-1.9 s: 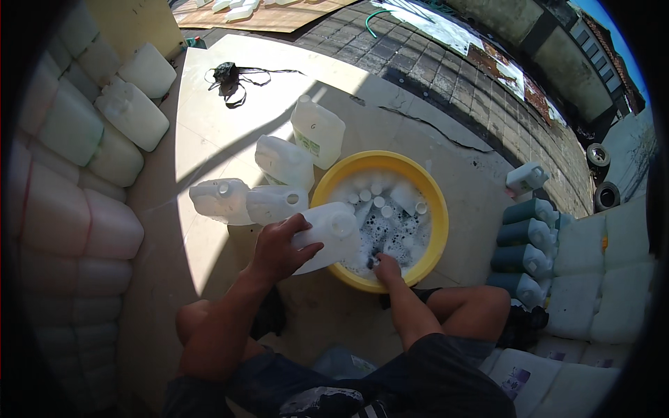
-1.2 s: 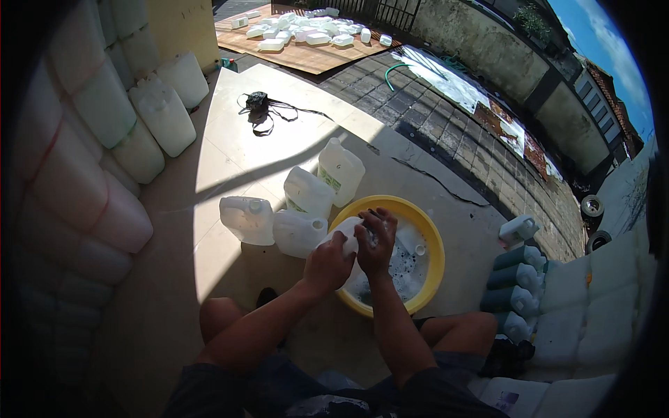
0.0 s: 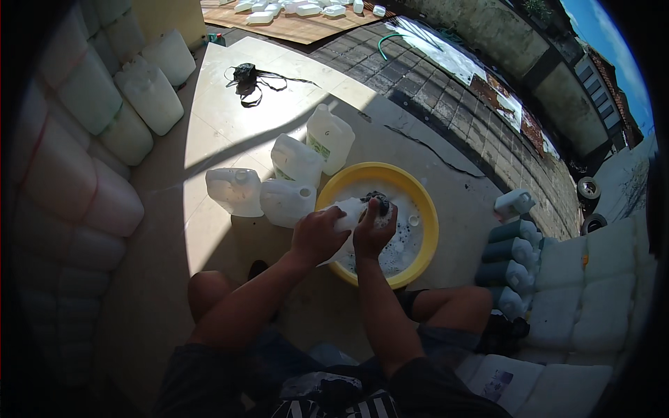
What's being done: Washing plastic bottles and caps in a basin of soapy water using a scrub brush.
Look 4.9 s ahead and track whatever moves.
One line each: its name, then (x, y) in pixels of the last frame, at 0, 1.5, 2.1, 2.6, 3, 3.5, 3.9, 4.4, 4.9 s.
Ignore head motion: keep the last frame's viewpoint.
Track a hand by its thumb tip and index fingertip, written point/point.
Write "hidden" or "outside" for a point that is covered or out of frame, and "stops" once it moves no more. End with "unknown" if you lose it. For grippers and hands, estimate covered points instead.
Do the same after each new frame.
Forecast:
white plastic jerrycan with green label: (343, 219) (348, 221) (346, 226) (356, 239) (345, 241) (343, 234) (326, 235) (327, 236) (333, 239)
dark scrubbing cloth: (379, 205) (375, 217) (378, 204) (373, 222) (370, 237) (306, 239) (387, 241) (378, 255) (289, 233)
left hand: (347, 235)/(342, 216) (357, 245)/(350, 214) (347, 234)/(348, 214) (351, 225)/(346, 217) (334, 220)/(330, 219) (290, 262)/(293, 243) (277, 257)/(285, 245) (282, 254)/(283, 240) (286, 261)/(286, 247)
right hand: (369, 201)/(374, 203) (377, 211)/(385, 209) (381, 182)/(367, 194) (368, 213)/(379, 220) (372, 236)/(369, 232) (308, 244)/(310, 233) (390, 232)/(393, 238) (386, 248)/(382, 246) (286, 256)/(285, 238)

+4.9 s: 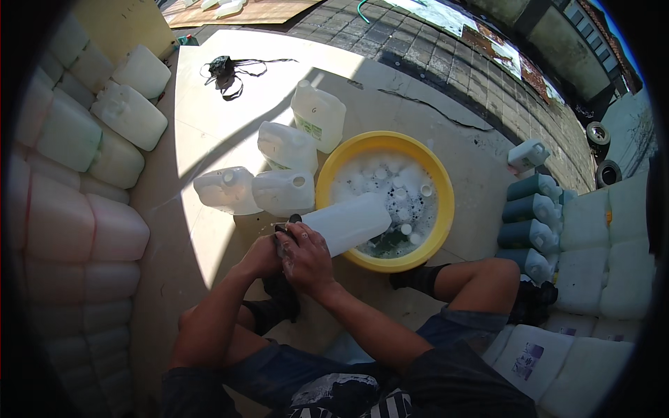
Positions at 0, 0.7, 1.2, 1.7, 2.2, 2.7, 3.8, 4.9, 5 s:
white plastic jerrycan with green label: (339, 226) (324, 235) (325, 225) (341, 224) (340, 211) (338, 207) (333, 203) (327, 233) (321, 234)
dark scrubbing cloth: (289, 230) (380, 213) (326, 240) (325, 230) (360, 226) (346, 221) (346, 219) (328, 243) (363, 231)
left hand: (293, 259)/(291, 243) (289, 257)/(293, 246) (283, 229)/(280, 230) (299, 221)/(299, 223) (353, 206)/(349, 189) (346, 190)/(346, 180) (333, 197)/(332, 179) (305, 243)/(300, 243) (297, 241)/(295, 251)
right hand: (290, 255)/(285, 236) (382, 202)/(383, 202) (313, 247)/(319, 228) (311, 254)/(305, 239) (348, 224)/(347, 205) (352, 207)/(357, 205) (347, 208)/(367, 205) (337, 250)/(324, 231) (366, 240)/(360, 222)

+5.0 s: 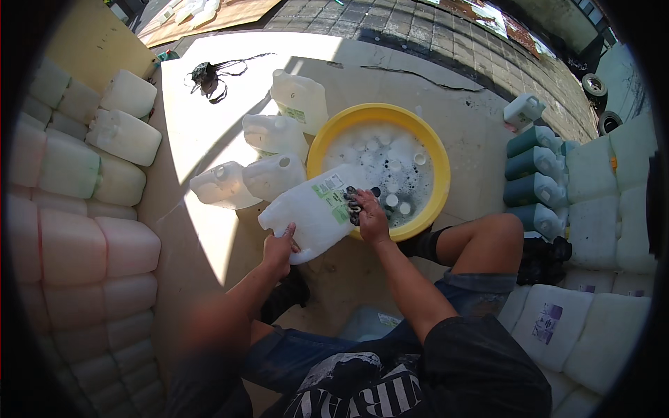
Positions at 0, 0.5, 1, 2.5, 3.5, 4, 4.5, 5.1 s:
white plastic jerrycan with green label: (316, 212) (315, 219) (317, 221) (323, 217) (317, 216) (301, 217) (302, 229) (307, 236)
dark scrubbing cloth: (358, 204) (363, 192) (360, 185) (334, 192) (378, 192) (296, 197) (321, 262) (304, 207)
left hand: (293, 223)/(293, 233) (289, 230)/(289, 238) (295, 233)/(290, 239) (298, 249)/(292, 231) (283, 238)/(273, 229) (310, 234)/(289, 215) (312, 250)/(302, 236) (298, 231)/(268, 211)
right hand: (362, 212)/(354, 195) (362, 189)/(365, 179) (362, 186)/(365, 176) (341, 193)/(335, 185) (378, 180)/(365, 184) (298, 207)/(298, 188) (324, 252)/(324, 236) (300, 200)/(297, 184)

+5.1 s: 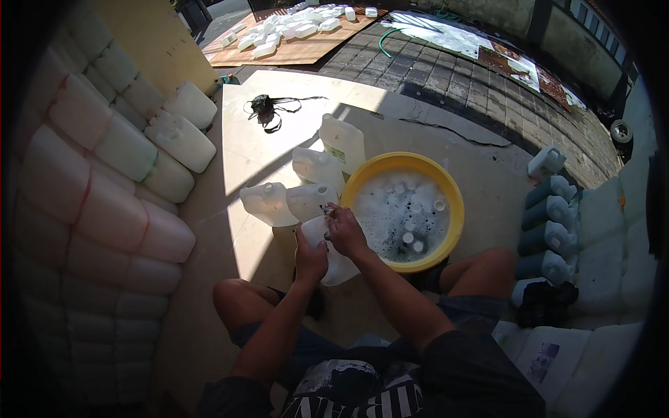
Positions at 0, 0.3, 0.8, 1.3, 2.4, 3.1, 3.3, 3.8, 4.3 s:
white plastic jerrycan with green label: (330, 251) (324, 254) (319, 261) (291, 255) (314, 212) hidden hidden hidden hidden
dark scrubbing cloth: (330, 215) (340, 246) (383, 233) (399, 233) (421, 213) hidden hidden hidden hidden
left hand: (323, 243)/(303, 223) (316, 248)/(298, 228) (271, 267)/(262, 236) (268, 245)/(264, 244) (289, 233)/(280, 229) (424, 111)/(414, 116) (461, 58)/(457, 59) (497, 50)/(493, 50) (513, 59)/(510, 61)
right hand: (330, 219)/(329, 207) (343, 246)/(342, 228) (379, 222)/(368, 221) (404, 220)/(399, 224) (563, 274)/(559, 277) (588, 286)/(583, 293) (584, 278)/(585, 280) (567, 177)/(564, 181) (571, 144)/(569, 147)

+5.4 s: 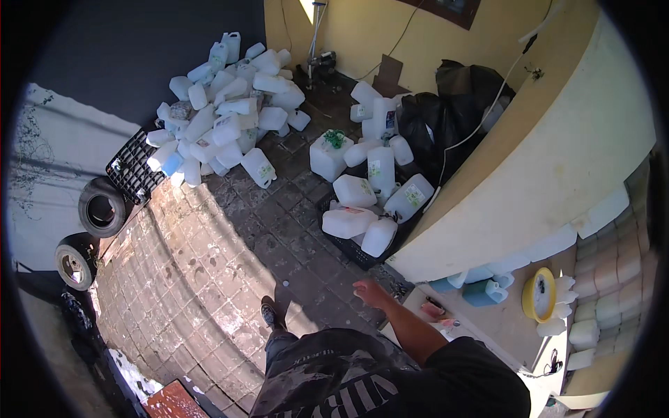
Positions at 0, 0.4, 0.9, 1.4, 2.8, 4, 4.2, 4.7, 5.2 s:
black garbage bag of jerrycans: (476, 92) (476, 92) (476, 92) (476, 92) (461, 67) (454, 84) (453, 88) (451, 94) (454, 77)
left hand: (270, 394)/(268, 392) (192, 283)/(192, 281) (228, 159)/(229, 159) (245, 133)/(246, 134) (341, 80)/(342, 81) (448, 51)/(445, 56) (442, 52)/(443, 50) (442, 53)/(446, 52) (450, 25)/(453, 25)
right hand: (357, 293)/(355, 290) (376, 324)/(378, 325) (330, 250)/(330, 249) (348, 178)/(351, 183) (446, 57)/(446, 65) (418, 122)/(419, 121) (420, 127)/(420, 131) (440, 125)/(443, 132) (474, 102)/(475, 98)

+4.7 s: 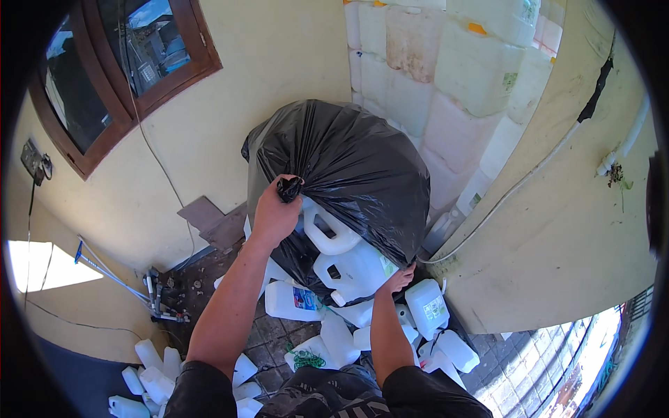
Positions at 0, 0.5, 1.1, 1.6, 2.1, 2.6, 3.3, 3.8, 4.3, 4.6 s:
black garbage bag of jerrycans: (339, 199) (336, 189) (335, 324) outside hidden hidden hidden (624, 328) (630, 256) (622, 221)
left hand: (297, 197)/(296, 183) (251, 132)/(257, 122) outside unknown
right hand: (390, 257)/(394, 251) (427, 207)/(412, 192) (516, 305)/(507, 290) (569, 404)/(568, 397) unknown

